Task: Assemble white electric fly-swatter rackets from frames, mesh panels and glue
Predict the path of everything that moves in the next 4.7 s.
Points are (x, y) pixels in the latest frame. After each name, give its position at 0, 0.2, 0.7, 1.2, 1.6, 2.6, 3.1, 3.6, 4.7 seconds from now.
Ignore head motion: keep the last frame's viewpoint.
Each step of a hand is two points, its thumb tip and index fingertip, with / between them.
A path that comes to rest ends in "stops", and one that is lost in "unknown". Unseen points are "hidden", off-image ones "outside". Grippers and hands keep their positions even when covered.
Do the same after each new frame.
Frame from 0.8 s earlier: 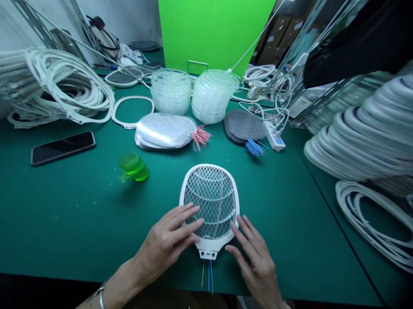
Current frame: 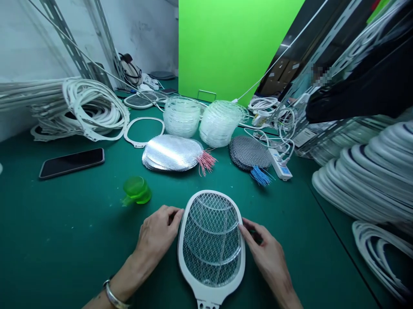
left hand: (181, 209)/(181, 214) (185, 218)/(186, 217) (182, 218)/(183, 220) (181, 224)/(179, 229) (180, 225)/(178, 232) (180, 231)/(178, 235) (179, 230)/(177, 236) (180, 231)/(178, 234) (181, 235)/(186, 215)
right hand: (242, 221)/(241, 219) (241, 227)/(241, 222) (241, 230)/(241, 221) (243, 238)/(241, 243) (245, 240)/(240, 245) (246, 245)/(241, 249) (244, 249)/(239, 245) (240, 255)/(240, 244) (241, 253)/(241, 229)

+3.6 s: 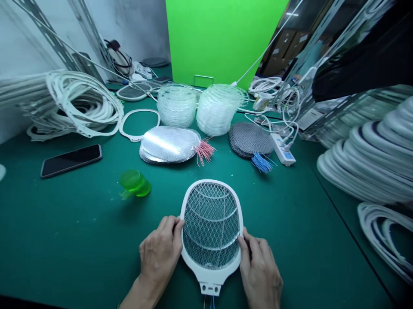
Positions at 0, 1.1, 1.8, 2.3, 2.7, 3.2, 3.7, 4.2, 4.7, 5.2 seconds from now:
green glue bottle: (135, 183) (135, 183) (135, 183) (135, 183) (135, 183) (135, 183) (135, 183) (153, 213) (193, 278) (178, 220)
left hand: (180, 220)/(179, 223) (182, 224)/(186, 205) (200, 241)/(202, 212) (225, 255)/(233, 228) (225, 256)/(235, 231) (210, 227)/(211, 199) (200, 227)/(206, 199) (166, 227)/(160, 197) (202, 307)/(209, 270) (186, 232)/(187, 203)
right hand: (240, 240)/(241, 230) (241, 238)/(241, 216) (241, 239)/(240, 218) (241, 238)/(240, 217) (245, 234)/(245, 213) (215, 227)/(219, 203) (211, 260)/(211, 214) (215, 278)/(209, 215) (215, 278)/(210, 215) (215, 283)/(211, 214)

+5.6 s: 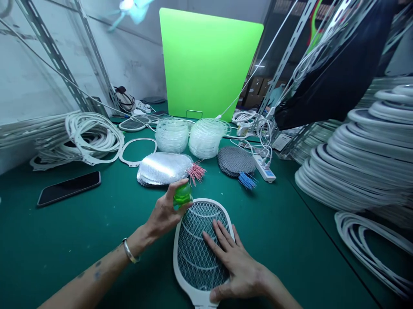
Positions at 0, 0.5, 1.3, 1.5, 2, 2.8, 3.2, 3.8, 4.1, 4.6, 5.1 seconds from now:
white swatter head with mesh and wires: (203, 246) (203, 246) (203, 246) (203, 246) (203, 246) (203, 246) (203, 246) (202, 250) (212, 260) (220, 249) (221, 231)
green glue bottle: (182, 194) (197, 188) (228, 195) (210, 189) (246, 259) outside (166, 256) (134, 205) stops
left hand: (190, 205)/(188, 184) (205, 198)/(204, 178) (234, 205)/(234, 183) (223, 200)/(211, 173) (248, 275)/(258, 249) outside/(228, 298) (175, 272)/(176, 240) (156, 208)/(138, 184) (202, 208)/(212, 192) (207, 240)/(214, 232) (221, 224)/(229, 226)
right hand: (210, 298)/(203, 229) (213, 302)/(204, 229) (215, 306)/(204, 229) (219, 265)/(210, 224) (218, 226)/(211, 207) (218, 227)/(212, 207) (218, 227)/(211, 207) (227, 257)/(232, 241) (245, 250)/(241, 227) (236, 257)/(232, 230) (234, 232)/(230, 222)

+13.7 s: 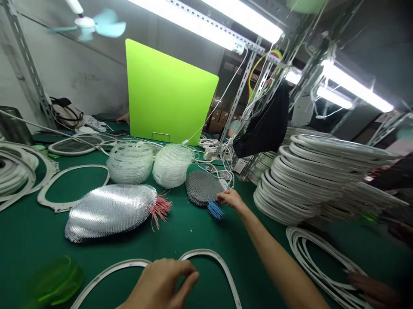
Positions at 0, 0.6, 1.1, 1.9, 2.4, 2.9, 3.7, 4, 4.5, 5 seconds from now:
metal mesh panel with blue wire: (204, 186) (204, 185) (205, 184) (213, 265) outside outside outside outside outside outside
left hand: (200, 266)/(199, 277) (212, 194)/(209, 194) (217, 188)/(215, 199) (201, 287)/(193, 279) outside (177, 261)/(176, 261) (176, 259)/(176, 259) (176, 260)/(176, 259) (183, 271)/(189, 264) (200, 296)/(204, 269)

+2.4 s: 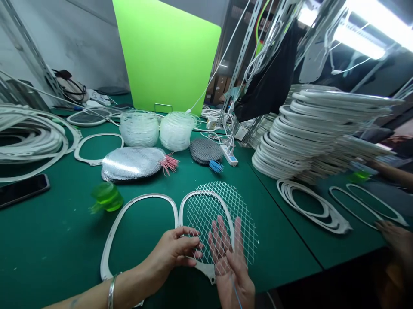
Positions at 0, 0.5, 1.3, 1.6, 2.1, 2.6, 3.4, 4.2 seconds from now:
metal mesh panel with blue wire: (223, 226) (221, 214) (207, 227) (208, 227) (208, 226) (211, 225) (207, 226) (207, 225)
left hand: (200, 235)/(198, 234) (184, 193)/(184, 195) (184, 194)/(185, 196) (184, 195)/(184, 196) (190, 199)/(194, 197) (202, 213)/(205, 201) (202, 213)/(206, 200) outside
right hand: (231, 242)/(238, 219) (235, 242)/(211, 218) (208, 248)/(188, 230) (209, 247)/(189, 230) (214, 258)/(188, 232) (204, 260)/(189, 231) (213, 236)/(205, 217) (206, 255)/(199, 225)

